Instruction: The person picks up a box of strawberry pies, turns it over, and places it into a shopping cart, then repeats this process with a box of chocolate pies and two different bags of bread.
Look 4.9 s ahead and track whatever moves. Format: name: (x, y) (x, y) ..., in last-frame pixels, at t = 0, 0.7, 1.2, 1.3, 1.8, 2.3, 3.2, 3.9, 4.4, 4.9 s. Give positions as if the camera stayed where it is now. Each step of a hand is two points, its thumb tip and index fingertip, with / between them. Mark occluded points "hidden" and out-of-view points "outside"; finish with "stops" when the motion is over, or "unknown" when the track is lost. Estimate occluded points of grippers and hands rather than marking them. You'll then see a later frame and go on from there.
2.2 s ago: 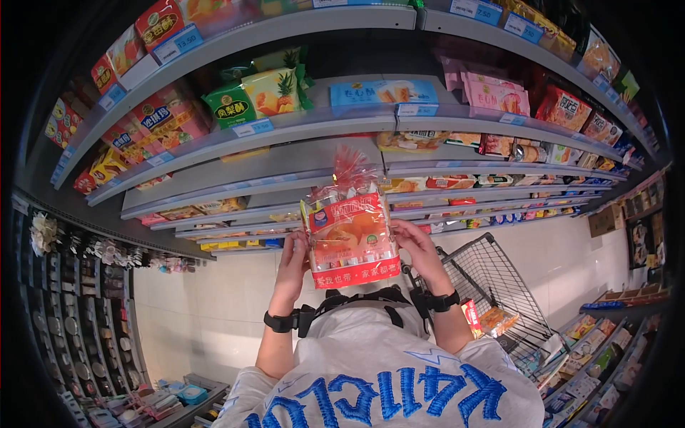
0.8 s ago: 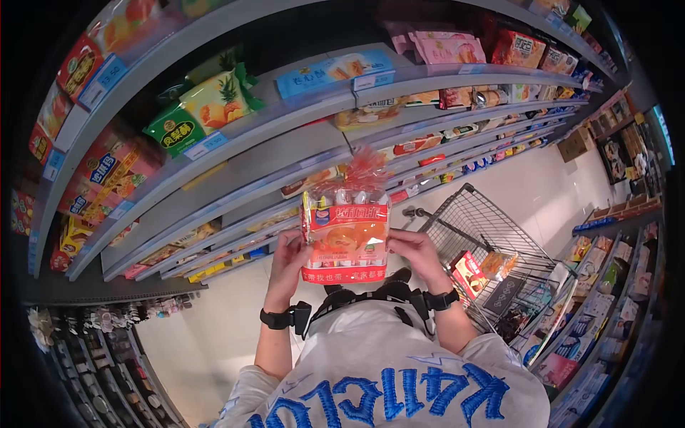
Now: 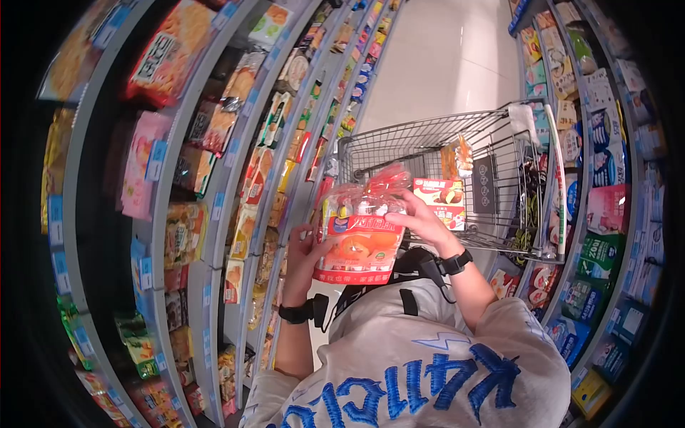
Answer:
red and clear bag of bread: (360, 235) (432, 176) (445, 151) (443, 155) (445, 158) (447, 153) (449, 156) (447, 157) (442, 162) (442, 162)
left hand: (329, 242)/(315, 228) (421, 180)/(414, 161) (446, 168)/(442, 165) (446, 170)/(443, 165) (445, 178)/(445, 174) (444, 183)/(440, 166) (430, 196)/(424, 190) (423, 205)/(424, 175) (433, 198)/(426, 175) (428, 207)/(421, 198)
right hand: (389, 217)/(384, 189) (444, 182)/(451, 173) (446, 164)/(457, 162) (448, 165)/(458, 162) (448, 170)/(457, 168) (445, 165)/(456, 164) (447, 168)/(460, 166) (447, 175)/(462, 170) (443, 180)/(456, 176) (426, 199)/(425, 202)

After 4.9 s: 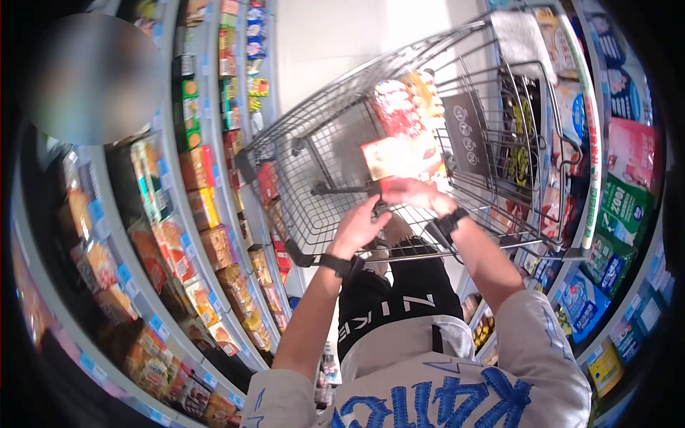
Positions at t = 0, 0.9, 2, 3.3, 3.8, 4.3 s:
yellow bag of soft bread: (153, 364) (153, 364) (153, 364) (160, 367) (157, 368) (168, 369)
wire shopping cart: (417, 155) (391, 175) (401, 84) (271, 203) stops
left hand: (390, 215)/(377, 196) (323, 373)/(311, 356) (316, 354)/(300, 337) (171, 398)/(168, 396) (163, 385)/(162, 389) (187, 386)/(180, 392)
right hand: (384, 199)/(385, 190) (389, 276)/(403, 254) (392, 184)/(420, 162) (152, 382)/(130, 362) (157, 393)/(131, 380) (164, 382)/(146, 378)

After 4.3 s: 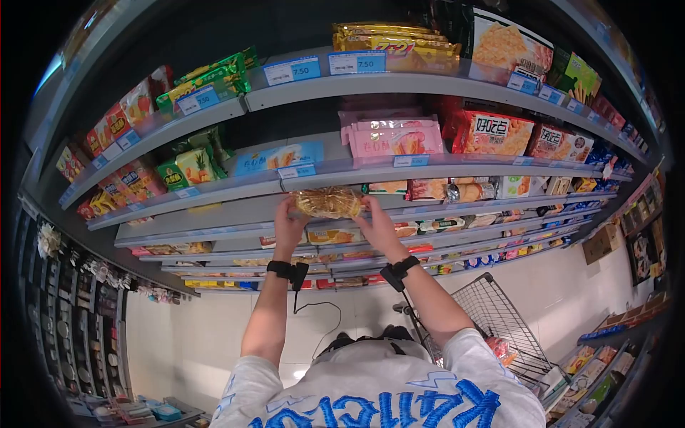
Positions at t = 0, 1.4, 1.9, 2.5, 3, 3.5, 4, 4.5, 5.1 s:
yellow bag of soft bread: (329, 203) (361, 255) (334, 263) (368, 271) (356, 257) (356, 256) (350, 260) (354, 264) (356, 267)
left hand: (307, 216)/(295, 200) (348, 303)/(333, 271) (346, 299)/(336, 276) (339, 305)/(353, 280) (322, 281)/(325, 272) (319, 280)/(313, 267) (351, 298)/(349, 282) (355, 297)/(344, 276) (338, 299)/(333, 275)
right hand: (355, 217)/(364, 200) (383, 287)/(388, 260) (357, 310)/(356, 289) (391, 273)/(370, 272) (392, 272)/(384, 260) (389, 277)/(385, 254) (376, 284)/(373, 263) (371, 289)/(363, 284) (391, 270)/(392, 258)

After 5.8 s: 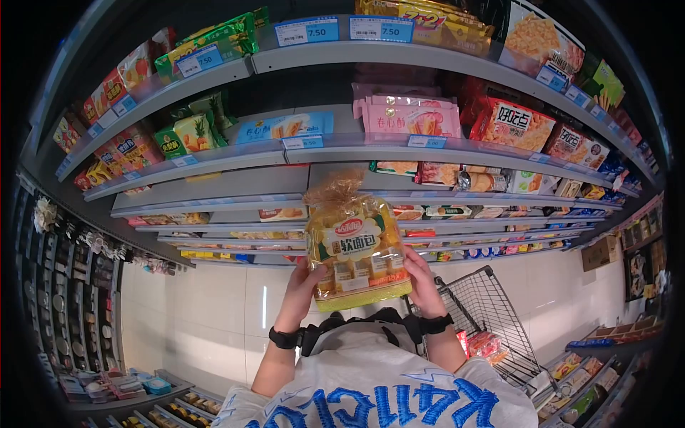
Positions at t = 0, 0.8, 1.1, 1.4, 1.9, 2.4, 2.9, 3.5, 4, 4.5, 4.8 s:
yellow bag of soft bread: (355, 246) (355, 251) (355, 264) (347, 255) (344, 256) (343, 260) (346, 263) (372, 272) (470, 310) (506, 337) (505, 340)
left hand: (321, 267)/(324, 254) (328, 282)/(320, 253) (324, 283)/(317, 251) (321, 280)/(307, 248) (298, 262)/(301, 256) (277, 259)/(299, 260) (304, 269)/(305, 263) (338, 281)/(342, 263) (449, 299)/(451, 282) (506, 336)/(503, 323) (502, 342)/(493, 338)
right hand: (404, 262)/(396, 244) (392, 271)/(395, 242) (390, 271)/(395, 242) (389, 272)/(392, 243) (390, 260)/(389, 253) (398, 257)/(383, 254) (395, 278)/(391, 263) (396, 308)/(418, 279) (498, 321)/(493, 310) (498, 349)/(499, 348) (491, 346)/(497, 350)

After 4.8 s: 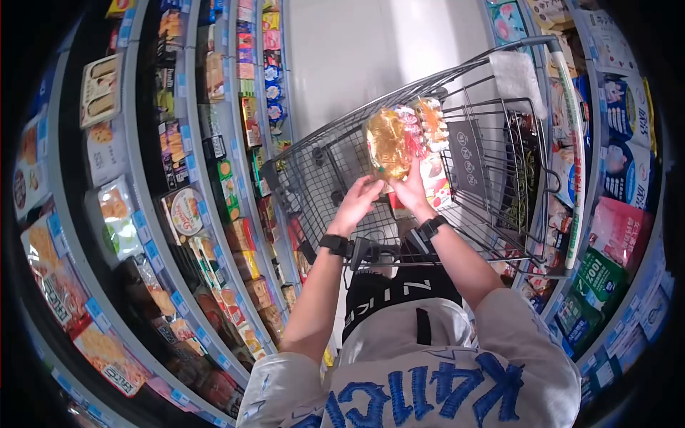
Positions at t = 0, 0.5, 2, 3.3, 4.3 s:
left hand: (381, 183)/(375, 178) (390, 182)/(385, 173) (381, 160)/(374, 152) (377, 163)/(372, 158) (377, 191)/(375, 179)
right hand: (393, 178)/(404, 158) (388, 174)/(402, 158) (380, 170)/(383, 159) (394, 169)/(398, 157) (389, 195)/(393, 187)

